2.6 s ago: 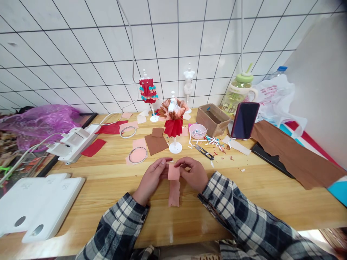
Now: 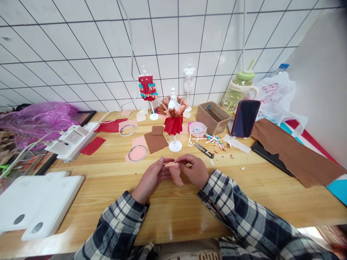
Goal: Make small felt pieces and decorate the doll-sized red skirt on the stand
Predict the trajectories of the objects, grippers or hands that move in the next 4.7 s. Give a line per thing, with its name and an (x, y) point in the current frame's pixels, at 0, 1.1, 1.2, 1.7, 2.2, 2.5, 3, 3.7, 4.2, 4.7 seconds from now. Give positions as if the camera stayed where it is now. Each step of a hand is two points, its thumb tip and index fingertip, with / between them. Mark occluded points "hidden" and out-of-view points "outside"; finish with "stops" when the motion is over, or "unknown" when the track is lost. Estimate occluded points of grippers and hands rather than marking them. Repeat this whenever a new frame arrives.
pink felt strip: (175, 173) (176, 175) (174, 172) (174, 169) (173, 173) (173, 172) (175, 166) (174, 165) (174, 167) (176, 169)
left hand: (165, 158)/(175, 161) (176, 170)/(179, 171) (174, 167)/(177, 168) (174, 167)/(176, 164) (168, 168)/(175, 165) (169, 168)/(174, 161) (176, 170)/(177, 170) (175, 167)/(176, 169) (176, 169)/(178, 167) (175, 172)/(179, 170)
right hand: (179, 165)/(175, 164) (179, 161)/(178, 158) (176, 163)/(177, 154) (175, 169)/(174, 163) (173, 167)/(174, 168) (173, 167)/(174, 166) (174, 169)/(174, 161) (184, 171)/(177, 170) (177, 165)/(175, 163) (174, 167)/(175, 168)

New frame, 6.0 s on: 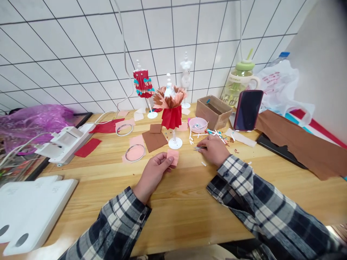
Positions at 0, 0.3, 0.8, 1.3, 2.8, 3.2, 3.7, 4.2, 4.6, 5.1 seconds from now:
pink felt strip: (173, 157) (174, 158) (179, 157) (166, 150) (168, 151) (168, 151) (165, 152) (175, 164) (179, 160) (174, 157)
black thread snips: (201, 148) (197, 143) (193, 153) (190, 162) (176, 163) (177, 162) (177, 163) (188, 161) (190, 158) (178, 165)
left hand: (175, 157)/(174, 161) (176, 158)/(175, 161) (182, 163)/(180, 164) (172, 157)/(171, 156) (172, 158)/(172, 159) (172, 158)/(172, 159) (168, 159)/(167, 159) unknown
right hand: (199, 149)/(199, 146) (194, 143)/(192, 143) (182, 158)/(188, 159) (184, 154)/(180, 154) (176, 164)/(178, 173) (176, 164)/(179, 173) (180, 160)/(181, 173) (177, 167)/(182, 167) (178, 162)/(181, 164) (178, 162)/(182, 176)

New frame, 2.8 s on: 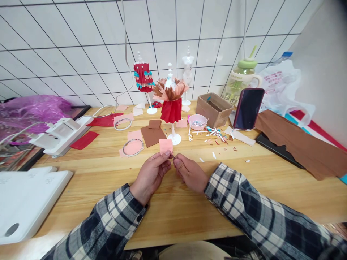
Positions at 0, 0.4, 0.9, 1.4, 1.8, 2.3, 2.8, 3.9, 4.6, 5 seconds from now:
pink felt strip: (166, 146) (166, 146) (163, 147) (173, 159) (176, 156) (172, 153) (173, 154) (172, 149) stops
black thread snips: (174, 157) (174, 157) (175, 158) (185, 156) (188, 153) (176, 160) (174, 163) (174, 159) stops
right hand: (174, 159)/(175, 169) (174, 160)/(177, 168) (178, 156)/(179, 169) (174, 162)/(180, 163) (175, 158)/(178, 160) (176, 158)/(179, 172) (174, 160)/(180, 173) (171, 163)/(173, 169) stops

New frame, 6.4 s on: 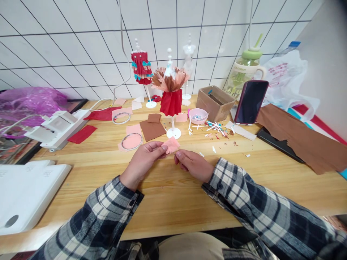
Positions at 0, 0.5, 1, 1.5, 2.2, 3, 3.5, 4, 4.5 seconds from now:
pink felt strip: (171, 145) (172, 147) (172, 147) (170, 143) (173, 152) (168, 144) (168, 144) (168, 147) (170, 149)
black thread snips: (176, 153) (180, 151) (185, 149) (189, 147) (188, 149) (173, 155) stops
left hand: (169, 147)/(168, 149) (169, 147)/(168, 150) (169, 148)/(169, 149) (167, 146)/(167, 147) (175, 154)/(175, 158) (169, 148)/(169, 149) (168, 147)/(169, 148) (169, 151)/(169, 152) (170, 153)/(172, 154)
right hand: (176, 152)/(177, 164) (174, 153)/(178, 165) (174, 154)/(179, 165) (174, 151)/(179, 150) (176, 152)/(180, 155) (172, 159)/(176, 167) (172, 160)/(175, 167) (176, 154)/(176, 166) (175, 156)/(179, 167)

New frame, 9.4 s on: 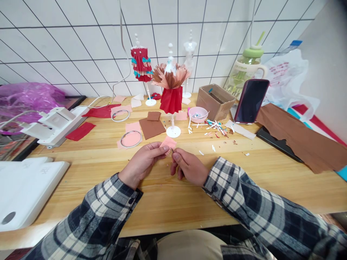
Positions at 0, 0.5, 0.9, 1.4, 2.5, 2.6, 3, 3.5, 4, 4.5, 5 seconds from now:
pink felt strip: (169, 144) (166, 144) (167, 146) (168, 147) (169, 151) (169, 152) (164, 148) (165, 148) (165, 148) (163, 147) (165, 151)
black thread snips: (173, 152) (174, 152) (174, 152) (174, 153) (186, 150) (185, 150) (172, 152) stops
right hand: (172, 153)/(172, 162) (176, 150)/(174, 161) (176, 151)/(177, 162) (175, 152)/(178, 163) (174, 154)/(177, 156) (173, 154)/(176, 156) (172, 157)/(172, 161) (171, 160)/(172, 162) (172, 159)/(171, 162) (174, 154)/(175, 162) (175, 154)/(176, 163)

